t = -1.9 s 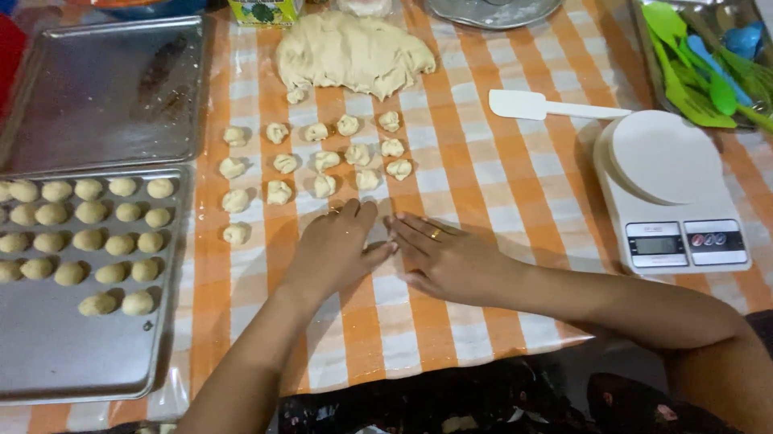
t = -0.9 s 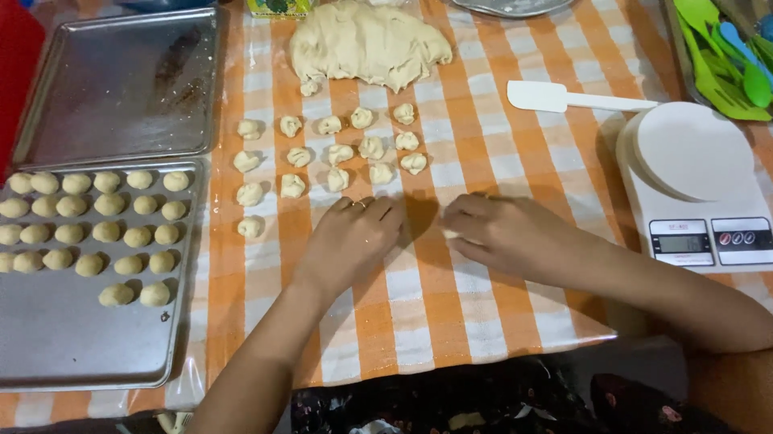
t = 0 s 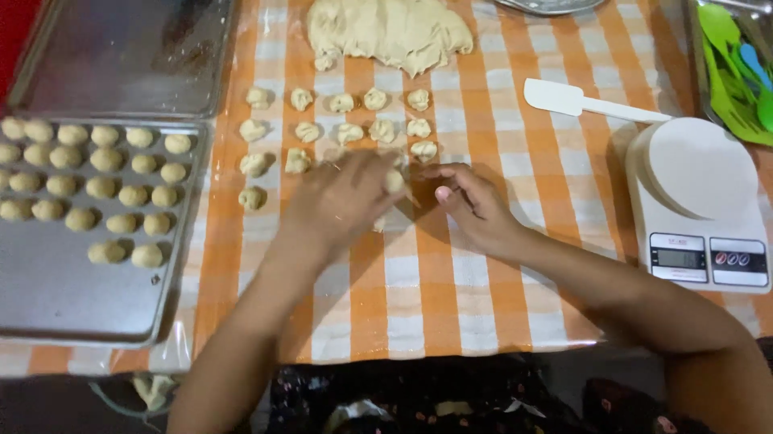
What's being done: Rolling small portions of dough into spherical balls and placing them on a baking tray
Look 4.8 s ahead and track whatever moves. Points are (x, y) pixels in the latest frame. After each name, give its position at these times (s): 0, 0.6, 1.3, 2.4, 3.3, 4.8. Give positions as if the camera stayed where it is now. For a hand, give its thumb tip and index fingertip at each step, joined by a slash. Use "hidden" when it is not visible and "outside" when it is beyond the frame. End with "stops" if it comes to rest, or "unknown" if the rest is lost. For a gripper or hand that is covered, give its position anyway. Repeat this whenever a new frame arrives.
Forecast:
smooth dough ball: (394, 182) (57, 247) (68, 246) stops
left hand: (398, 188)/(391, 157) (73, 250)/(49, 236) (74, 256)/(58, 237) (382, 235)/(380, 201) (303, 140)/(268, 134) (263, 192)/(265, 184)
right hand: (438, 186)/(420, 171) (427, 216)/(417, 196) (424, 221)/(415, 200) (423, 222)/(419, 199) (425, 248)/(417, 239) (440, 242)/(415, 223)

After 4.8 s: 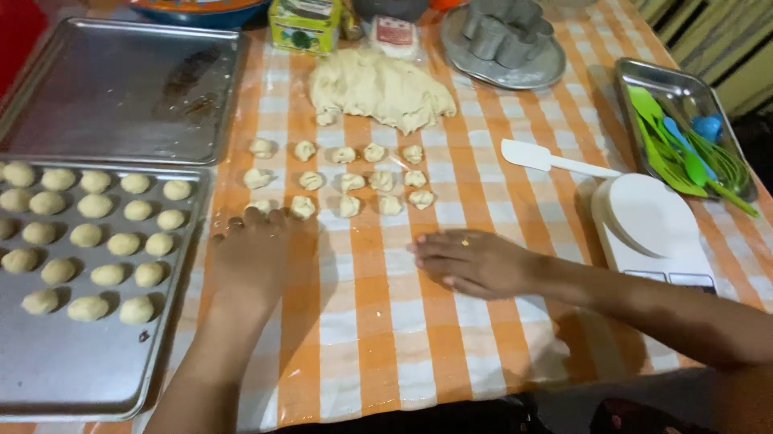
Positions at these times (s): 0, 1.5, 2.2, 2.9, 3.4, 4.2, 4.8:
left hand: (265, 239)/(266, 232) (260, 242)/(268, 227) (262, 253)/(249, 253) (315, 256)/(307, 256) stops
right hand: (445, 284)/(418, 267) (436, 301)/(419, 291) (422, 306)/(411, 295) (410, 291)/(400, 278) (448, 254)/(430, 242) (435, 269)/(418, 256) (438, 335)/(414, 312)

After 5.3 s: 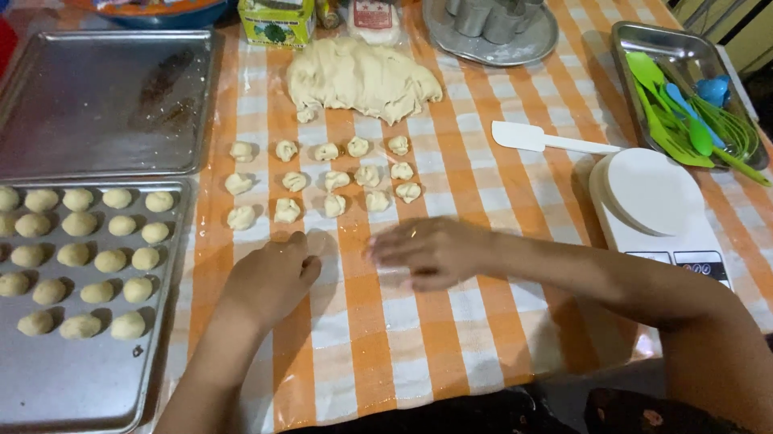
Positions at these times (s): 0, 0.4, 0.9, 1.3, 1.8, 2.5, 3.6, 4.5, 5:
right hand: (399, 288)/(378, 269) (436, 303)/(425, 291) (389, 276)/(379, 267) (435, 324)/(421, 314) (394, 291)/(378, 276) (442, 263)/(420, 256) (395, 277)/(378, 267) (402, 271)/(385, 250) (430, 313)/(412, 302)

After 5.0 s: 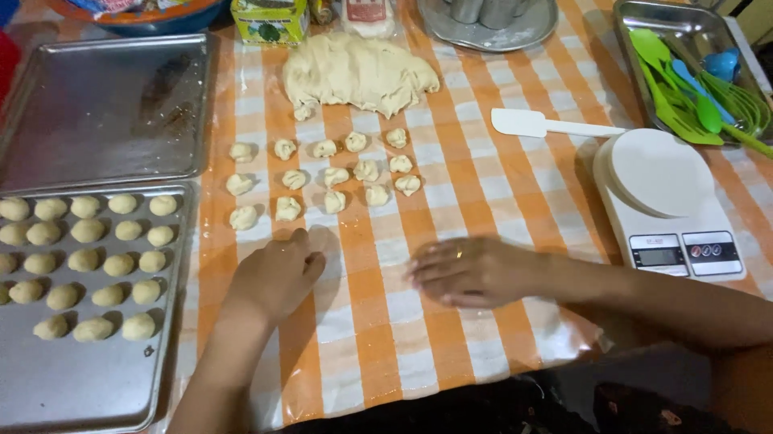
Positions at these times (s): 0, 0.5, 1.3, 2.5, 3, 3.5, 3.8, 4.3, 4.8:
small dough ball: hidden hidden (450, 244) hidden (441, 251) (444, 251) (447, 251) (451, 251) (431, 277)
left hand: (317, 261)/(303, 262) (316, 257)/(305, 266) (315, 258)/(303, 264) (319, 261)/(304, 267) (315, 260)/(302, 267) (338, 252)/(332, 253) (350, 255)/(347, 252) (387, 273)/(384, 267) (426, 311)/(415, 261)
right hand: (435, 304)/(416, 294) (399, 264)/(383, 247) (419, 257)/(407, 237) (398, 301)/(380, 285) (436, 257)/(422, 250) (403, 294)/(392, 282) (432, 268)/(426, 250) (446, 262)/(440, 248) (433, 284)/(429, 264)

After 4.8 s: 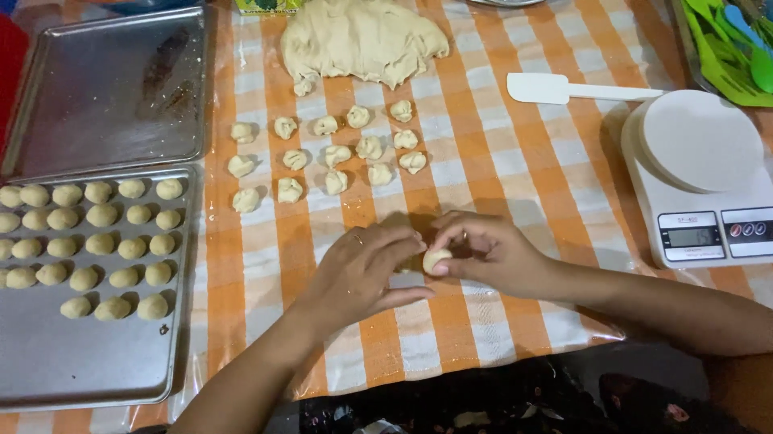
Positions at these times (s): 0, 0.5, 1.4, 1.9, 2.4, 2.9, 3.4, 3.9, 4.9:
small dough ball: (436, 260) (427, 276) (43, 312) (24, 314) (33, 301) (39, 304) stops
small dough piece: hidden hidden (395, 262) (395, 262) (395, 262) (395, 262) (402, 262) (439, 243) (463, 233)
left hand: (431, 296)/(419, 244) (434, 277)/(430, 259) (81, 325)/(14, 297) (38, 319)/(13, 300) (38, 303)/(17, 292) (27, 292)/outside (408, 288)/(408, 247) (426, 258)/(441, 234) (393, 220)/(393, 216)
right hand: (438, 268)/(434, 247) (433, 286)/(420, 239) (444, 262)/(420, 238) (441, 263)/(419, 247) (443, 261)/(419, 246) (441, 262)/(420, 245) (430, 251)/(414, 219) (433, 243)/(414, 197) (439, 248)/(444, 242)

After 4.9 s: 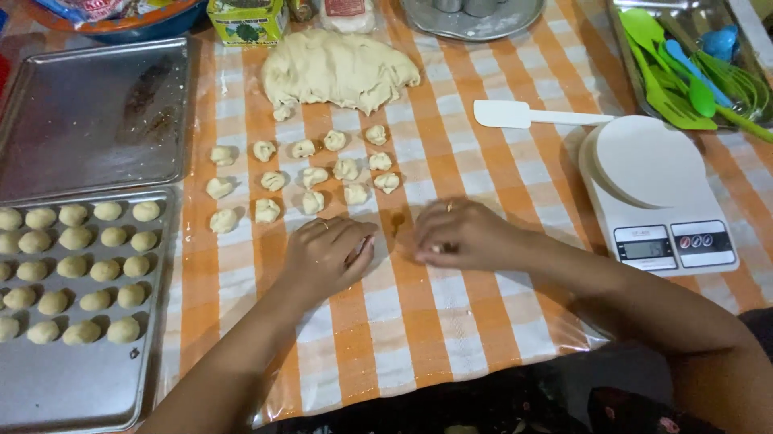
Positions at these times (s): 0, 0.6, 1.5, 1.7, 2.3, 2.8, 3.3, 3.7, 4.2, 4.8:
left hand: (373, 237)/(374, 234) (373, 237)/(372, 236) (342, 220)/(334, 199) (312, 221)/(288, 185) (276, 223)/(268, 213) (293, 213)/(261, 217) (296, 211)/(278, 188) (397, 211)/(403, 211) (375, 193)/(386, 192) (395, 184)/(392, 188)
right hand: (418, 264)/(423, 258) (411, 254)/(391, 241) (396, 305)/(375, 286) (410, 293)/(396, 285) (416, 290)/(408, 288) (401, 298)/(388, 293) (406, 293)/(393, 285) (397, 272)/(398, 266) (404, 307)/(389, 295) (402, 306)/(387, 296)

